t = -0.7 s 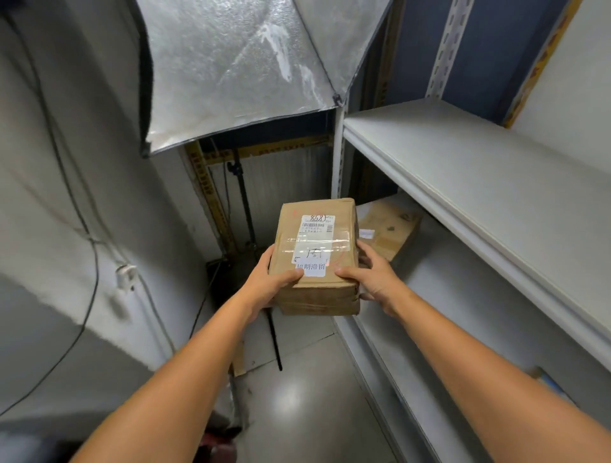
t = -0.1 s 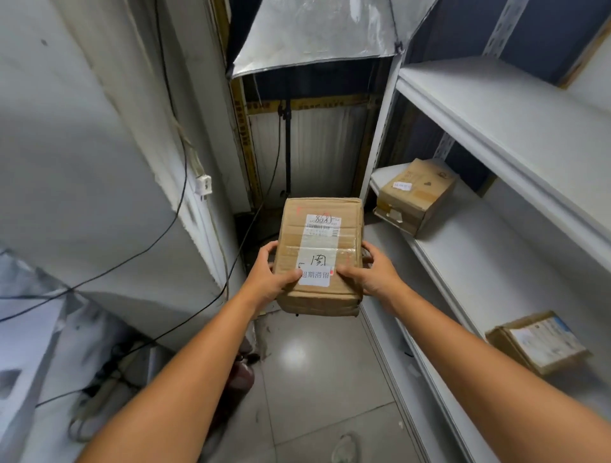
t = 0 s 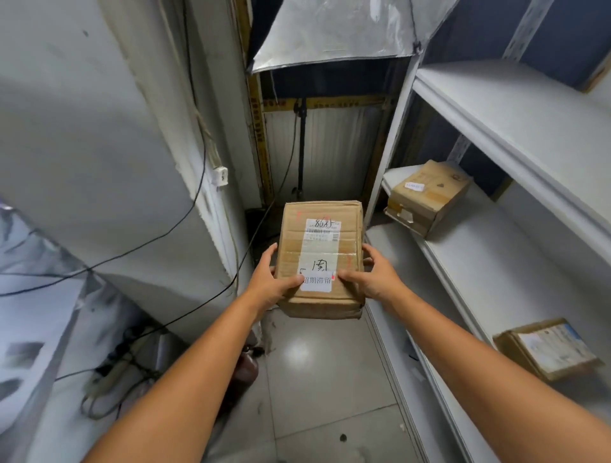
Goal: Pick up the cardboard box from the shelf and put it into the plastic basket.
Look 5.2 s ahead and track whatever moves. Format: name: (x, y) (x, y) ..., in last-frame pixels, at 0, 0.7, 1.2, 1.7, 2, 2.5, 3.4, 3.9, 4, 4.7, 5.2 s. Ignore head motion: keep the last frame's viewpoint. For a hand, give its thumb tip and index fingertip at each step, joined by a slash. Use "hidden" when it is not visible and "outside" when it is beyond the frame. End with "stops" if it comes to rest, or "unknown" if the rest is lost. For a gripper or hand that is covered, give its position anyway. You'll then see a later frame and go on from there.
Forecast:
taped cardboard box with handwritten white label: (322, 258) (233, 387) outside outside outside outside outside outside stops
left hand: (306, 279)/(277, 245) outside/(161, 446) outside outside outside outside outside outside outside (92, 411)/(73, 387) (288, 242)/(279, 230)
right hand: (338, 273)/(358, 244) (266, 411)/(265, 349) outside outside outside outside outside outside outside (208, 322)/(211, 295) (355, 234)/(357, 223)

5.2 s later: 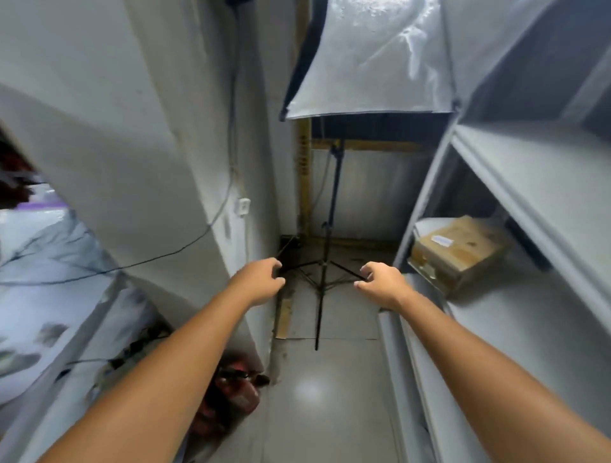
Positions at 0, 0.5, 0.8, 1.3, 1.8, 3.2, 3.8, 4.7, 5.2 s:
cardboard box with printed heart: (456, 254) (456, 254) (456, 254) (457, 251) (441, 249) (268, 291) outside outside outside
left hand: (283, 278)/(280, 265) (370, 240)/(370, 232) (415, 236)/(411, 226) (440, 241)/(435, 235) (421, 247)/(420, 232) (234, 314)/(217, 288) outside unknown
right hand: (353, 282)/(360, 271) (432, 263)/(445, 260) (458, 258)/(472, 259) (464, 255)/(489, 258) (447, 258)/(476, 257) (291, 303)/(302, 268) outside/(152, 449) outside outside

